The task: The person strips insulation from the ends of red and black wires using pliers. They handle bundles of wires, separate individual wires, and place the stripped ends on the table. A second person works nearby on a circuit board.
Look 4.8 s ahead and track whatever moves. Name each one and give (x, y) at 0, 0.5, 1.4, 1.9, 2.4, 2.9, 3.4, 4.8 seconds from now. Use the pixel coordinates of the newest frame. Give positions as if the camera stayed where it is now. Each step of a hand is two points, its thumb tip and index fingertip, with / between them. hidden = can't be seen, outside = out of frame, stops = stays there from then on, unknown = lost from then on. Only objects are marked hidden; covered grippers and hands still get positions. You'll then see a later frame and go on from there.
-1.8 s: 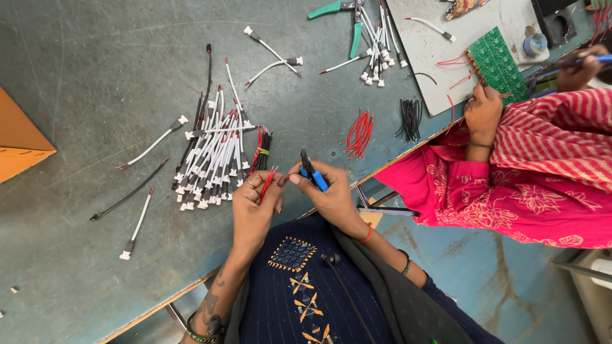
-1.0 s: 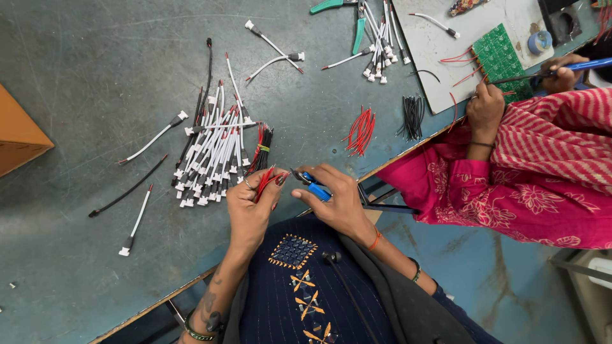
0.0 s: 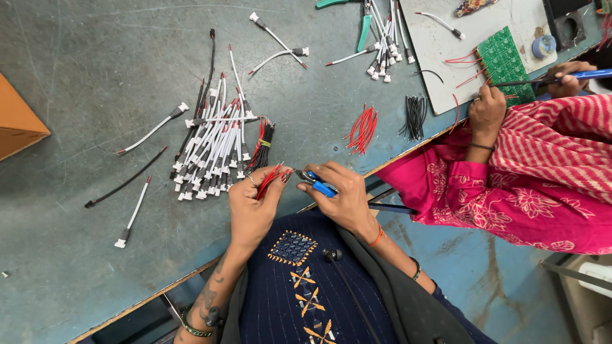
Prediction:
blue-handled cutting pliers: (317, 183) (312, 185) (319, 175) (320, 205) (314, 255) (328, 290) (333, 313) (316, 319)
small bunch of red wires: (269, 180) (266, 184) (268, 187) (271, 218) (263, 259) (271, 299) (282, 308) (266, 313)
left hand: (282, 177)/(286, 169) (280, 179)/(283, 172) (284, 183)/(288, 176) (272, 220)/(270, 210) (276, 253)/(277, 243) (286, 292)/(286, 283) (300, 304)/(293, 296) (278, 305)/(287, 300)
right hand: (301, 186)/(307, 167) (294, 193)/(307, 174) (302, 183)/(311, 183) (303, 213)/(305, 210) (297, 263)/(306, 242) (311, 297)/(311, 279) (315, 319)/(318, 296) (300, 326)/(306, 302)

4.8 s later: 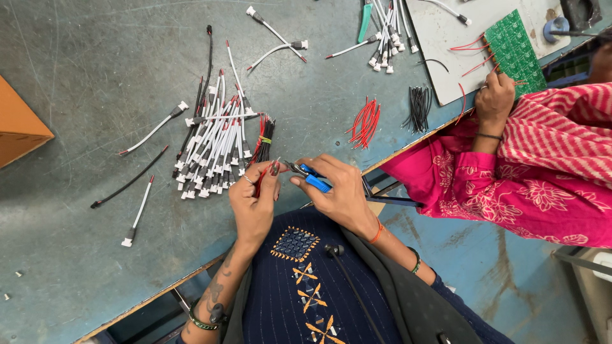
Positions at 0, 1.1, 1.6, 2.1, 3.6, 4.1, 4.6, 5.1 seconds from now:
blue-handled cutting pliers: (309, 176) (323, 170) (325, 163) (321, 201) (321, 198) (301, 224) (308, 213) (311, 192)
small bunch of red wires: (264, 177) (279, 174) (281, 166) (281, 203) (280, 201) (268, 237) (270, 228) (273, 203)
left hand: (275, 169)/(283, 169) (287, 171)/(294, 162) (289, 164)/(296, 158) (289, 200)/(296, 194) (286, 202)/(293, 197) (276, 235)/(283, 230) (280, 228)/(280, 217) (271, 201)/(282, 204)
right hand: (294, 181)/(300, 162) (309, 175)/(313, 158) (310, 169)/(312, 149) (308, 206)/(308, 191) (307, 203)/(312, 193) (286, 232)/(285, 227) (292, 222)/(294, 220) (295, 197)/(294, 190)

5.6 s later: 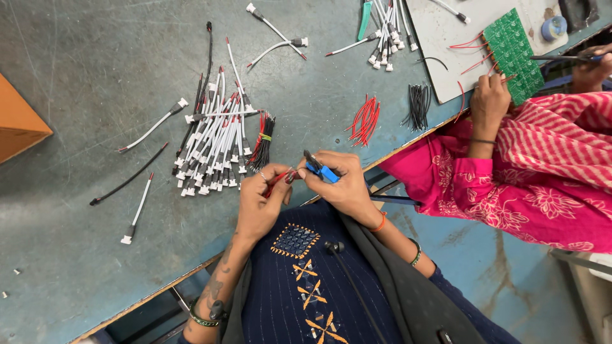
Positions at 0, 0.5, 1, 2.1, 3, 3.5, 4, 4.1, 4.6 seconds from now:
blue-handled cutting pliers: (319, 168) (310, 173) (312, 172) (334, 165) (327, 174) stops
small bunch of red wires: (279, 178) (266, 174) (266, 172) (275, 173) (278, 172) (281, 176) stops
left hand: (289, 177)/(294, 176) (276, 169)/(278, 166) (276, 168)/(280, 163) (286, 168)/(275, 167) (290, 168)/(282, 168) (291, 173)/(287, 170) (295, 173)/(292, 168) (296, 172)/(295, 166) (291, 171)/(293, 166)
right hand: (303, 173)/(303, 170) (290, 187)/(303, 158) (293, 182)/(303, 156) (316, 169)/(324, 157) (311, 179)/(321, 162) (314, 181)/(321, 162) (315, 177)/(324, 162) (314, 177)/(323, 163) (309, 183)/(320, 165)

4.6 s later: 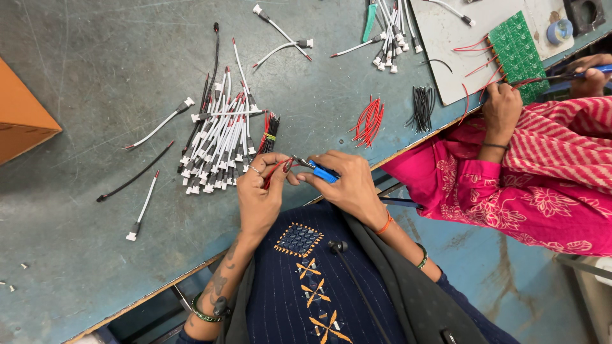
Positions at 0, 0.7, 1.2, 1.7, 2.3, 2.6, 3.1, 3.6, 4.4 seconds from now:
blue-handled cutting pliers: (318, 169) (308, 172) (319, 157) (313, 170) (307, 171) (310, 170) (309, 169) (310, 168) (352, 159)
small bunch of red wires: (274, 171) (266, 174) (272, 166) (273, 164) (275, 163) (278, 164) (277, 163) (277, 162) (327, 168)
left hand: (285, 165)/(287, 161) (277, 168)/(280, 163) (277, 167)/(271, 165) (265, 165)/(273, 170) (274, 164)/(280, 165) (276, 166)/(284, 162) (274, 165)/(281, 160) (274, 165)/(280, 160) (318, 167)/(317, 146)
right hand: (301, 177)/(313, 160) (294, 176)/(304, 163) (305, 161)/(311, 153) (298, 173)/(305, 158) (294, 177)/(301, 161) (298, 174)/(305, 160) (298, 172)/(304, 159) (295, 173)/(307, 162) (334, 172)/(328, 161)

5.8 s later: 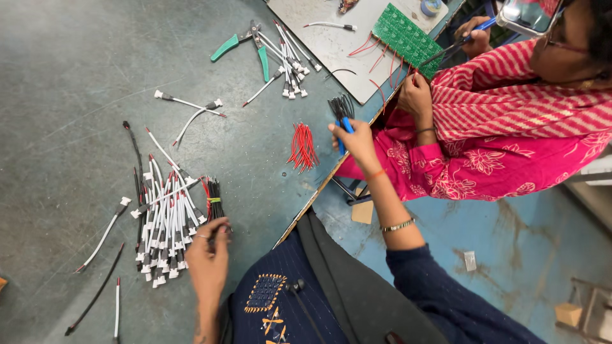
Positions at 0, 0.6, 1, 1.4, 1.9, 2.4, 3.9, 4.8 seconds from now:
blue-handled cutting pliers: (343, 126) (287, 186) (279, 190) (299, 179) (278, 187) (268, 176) (247, 219) (242, 218)
banded bundle of black and red wires: (214, 201) (218, 195) (237, 215) (235, 223) (250, 223) (256, 212) (228, 231) (228, 240)
left hand: (223, 229)/(223, 218) (237, 186)/(225, 184) (255, 220)/(252, 209) (254, 224)/(248, 217) (267, 216)/(263, 204) (248, 206)/(247, 195) (218, 229)/(220, 221) (225, 241)/(229, 227)
right hand: (324, 121)/(329, 128) (272, 192)/(277, 192) (261, 205)/(260, 203) (281, 190)/(282, 189) (265, 202)/(264, 200) (251, 191)/(249, 188) (229, 231)/(234, 226) (227, 239)/(227, 233)

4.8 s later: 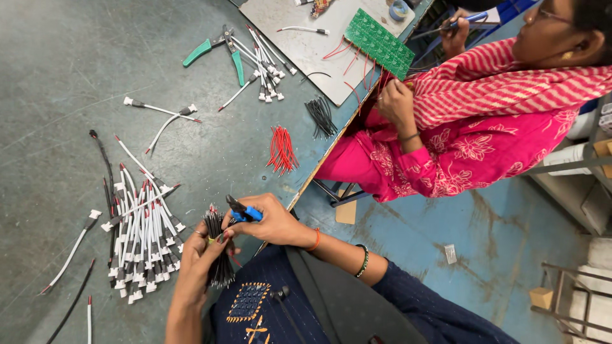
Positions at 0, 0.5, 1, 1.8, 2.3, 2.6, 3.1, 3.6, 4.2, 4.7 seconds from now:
blue-handled cutting pliers: (242, 211) (241, 219) (238, 203) (235, 194) (226, 211) (223, 215) (223, 204) (225, 199) (220, 200) (220, 196)
banded bundle of black and red wires: (218, 243) (217, 243) (209, 234) (208, 228) (208, 248) (200, 249) (198, 248) (204, 233) (199, 238) (193, 242)
left hand: (223, 236)/(226, 223) (220, 251)/(223, 228) (206, 221)/(218, 223) (211, 225)/(215, 226) (219, 233)/(227, 237) (211, 234)/(215, 237) (203, 236)/(205, 226) (215, 240)/(173, 214) (209, 237)/(199, 228) (194, 232)/(199, 219)
right hand: (228, 232)/(227, 227) (231, 236)/(225, 233) (220, 222)/(218, 222) (218, 213)/(219, 211) (217, 228)/(214, 224) (213, 231)/(211, 227) (207, 228)/(205, 225) (208, 228)/(205, 210) (200, 226)/(205, 218) (201, 221)/(201, 216)

